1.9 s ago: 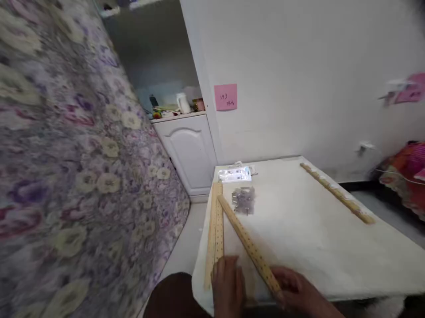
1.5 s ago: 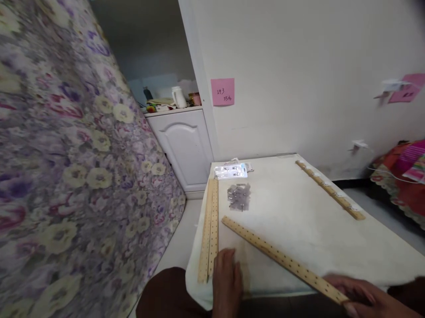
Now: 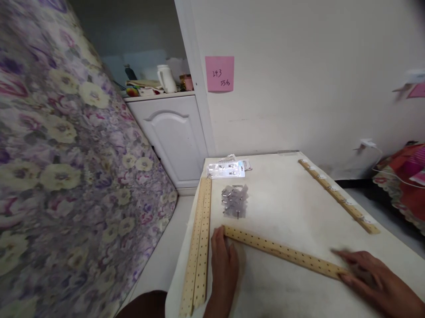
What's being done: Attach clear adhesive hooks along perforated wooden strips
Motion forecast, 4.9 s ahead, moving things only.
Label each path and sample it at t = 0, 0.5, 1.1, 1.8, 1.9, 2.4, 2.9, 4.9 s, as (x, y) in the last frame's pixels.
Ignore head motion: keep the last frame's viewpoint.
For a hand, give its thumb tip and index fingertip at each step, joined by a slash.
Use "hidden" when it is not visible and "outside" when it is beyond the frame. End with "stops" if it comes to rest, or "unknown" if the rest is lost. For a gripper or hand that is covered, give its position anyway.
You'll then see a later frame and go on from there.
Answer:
perforated wooden strip: (286, 253) (289, 256) (274, 261) (271, 262) (273, 264) (266, 259) (266, 257) (276, 262)
clear adhesive hook: hidden hidden hidden hidden hidden (243, 213) (249, 209) (236, 241)
left hand: (229, 245)/(223, 228) (225, 247)/(221, 229) (226, 245)/(218, 228) (227, 245)/(221, 228) (227, 246)/(222, 229) (227, 245)/(223, 228) (229, 245)/(229, 230) (235, 246)/(235, 247)
right hand: (344, 274)/(335, 255) (250, 220)/(252, 216) (272, 264)/(270, 258) (271, 266)/(271, 257) (263, 241)/(264, 239) (246, 216)/(249, 217) (252, 203)/(255, 206) unknown

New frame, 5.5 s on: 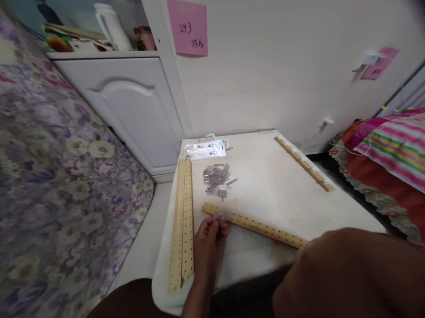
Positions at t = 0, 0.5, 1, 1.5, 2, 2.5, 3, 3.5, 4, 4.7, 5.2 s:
perforated wooden strip: (258, 227) (253, 226) (253, 237) (245, 238) (245, 238) (245, 238) (245, 238) (234, 228) stops
clear adhesive hook: (220, 216) (220, 224) (217, 222) (217, 220) (218, 219) (218, 216) (209, 211) stops
left hand: (220, 221)/(219, 222) (218, 225)/(218, 227) (213, 225)/(214, 230) (214, 225)/(214, 230) (215, 225)/(215, 229) (215, 226)/(212, 219) (210, 226)/(203, 216) (217, 234)/(209, 217) (219, 234)/(211, 215) stops

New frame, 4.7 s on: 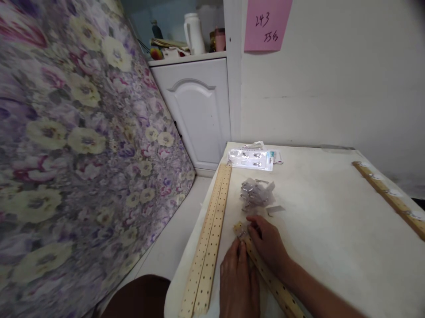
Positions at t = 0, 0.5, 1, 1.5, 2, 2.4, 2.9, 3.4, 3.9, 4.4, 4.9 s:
perforated wooden strip: (272, 280) (272, 280) (272, 281) (274, 286) (275, 287) (274, 280) (274, 280) (277, 283) (279, 288) stops
clear adhesive hook: (258, 215) (258, 215) (258, 215) (258, 215) (258, 215) (258, 215) (255, 215) (259, 222) (260, 249) (258, 251) (256, 250)
left hand: (249, 270)/(245, 244) (248, 268)/(246, 244) (249, 265)/(246, 243) (249, 265)/(248, 243) (249, 266)/(248, 243) (251, 268)/(248, 244) (252, 267)/(250, 245) (258, 275)/(262, 260) (276, 277)/(269, 256) (275, 286)/(260, 259) (265, 276)/(253, 254)
right hand: (252, 228)/(247, 220) (253, 227)/(247, 220) (255, 228)/(248, 220) (253, 241)/(243, 234) (251, 241)/(243, 237) (267, 229)/(258, 224) (263, 224)/(260, 221) (276, 237)/(275, 235) (278, 280)/(279, 269) (280, 252)/(276, 246) (272, 259)/(268, 250)

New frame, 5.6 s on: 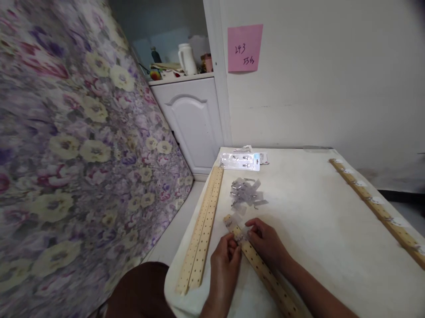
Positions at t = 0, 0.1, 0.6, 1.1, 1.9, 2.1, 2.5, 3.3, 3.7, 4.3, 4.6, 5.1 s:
perforated wooden strip: (264, 271) (264, 271) (264, 271) (264, 271) (264, 271) (264, 271) (264, 271) (264, 271) (265, 270) (260, 269) (254, 261) (254, 261)
left hand: (240, 246)/(237, 236) (240, 247)/(237, 237) (240, 246)/(237, 237) (235, 257)/(238, 239) (235, 257)/(239, 239) (235, 258)/(240, 240) (235, 258)/(240, 241) (233, 256)/(238, 243) (231, 256)/(237, 248) (230, 258)/(235, 252) (230, 256)/(234, 252) (229, 253)/(235, 252)
right hand: (252, 234)/(246, 227) (252, 234)/(246, 227) (251, 234)/(246, 227) (251, 234)/(246, 228) (246, 233)/(246, 228) (246, 233)/(246, 228) (247, 234)/(245, 230) (255, 235)/(252, 228) (268, 290)/(273, 278) (269, 296)/(266, 282) (264, 250)/(262, 251) (244, 214)/(242, 208)

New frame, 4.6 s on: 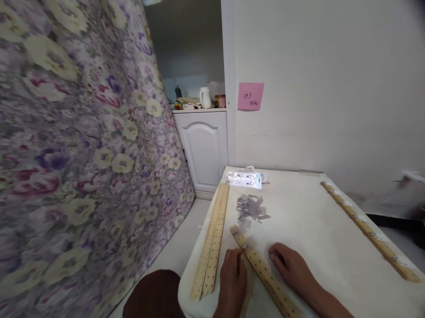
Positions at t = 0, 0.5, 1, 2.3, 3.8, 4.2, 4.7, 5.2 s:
clear adhesive hook: hidden (244, 216) (248, 216) (275, 252) (266, 237) stops
left hand: (242, 259)/(246, 257) (242, 257)/(246, 257) (241, 258)/(246, 257) (255, 283)/(260, 268) (253, 285)/(260, 264) stops
right hand: (272, 255)/(270, 258) (251, 226)/(249, 220) (255, 219)/(255, 224) (266, 253)/(263, 254) stops

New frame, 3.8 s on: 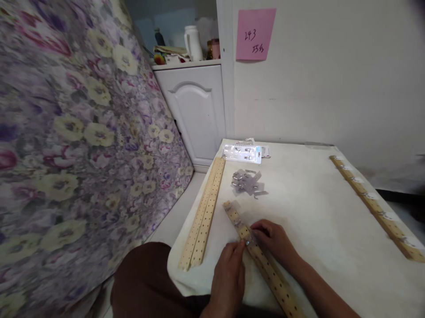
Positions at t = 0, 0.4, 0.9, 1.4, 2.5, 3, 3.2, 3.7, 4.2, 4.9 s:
perforated wooden strip: (263, 263) (263, 263) (263, 263) (263, 263) (263, 263) (263, 263) (263, 263) (262, 260) (255, 253) (247, 244)
clear adhesive hook: (250, 240) (249, 243) (248, 245) (247, 244) (250, 243) (253, 253) (255, 268) outside stops
left hand: (239, 262)/(248, 242) (239, 262)/(248, 244) (238, 262)/(248, 243) (239, 263)/(248, 245) (240, 262)/(249, 244) (239, 263)/(248, 244) (239, 261)/(247, 245) (236, 261)/(242, 256) stops
right hand: (257, 231)/(251, 231) (256, 232)/(252, 231) (256, 233)/(252, 232) (256, 233)/(252, 232) (255, 234)/(252, 232) (255, 234)/(252, 231) (260, 234)/(257, 226) (283, 310)/(284, 291) (273, 296)/(275, 290) (253, 274)/(259, 266)

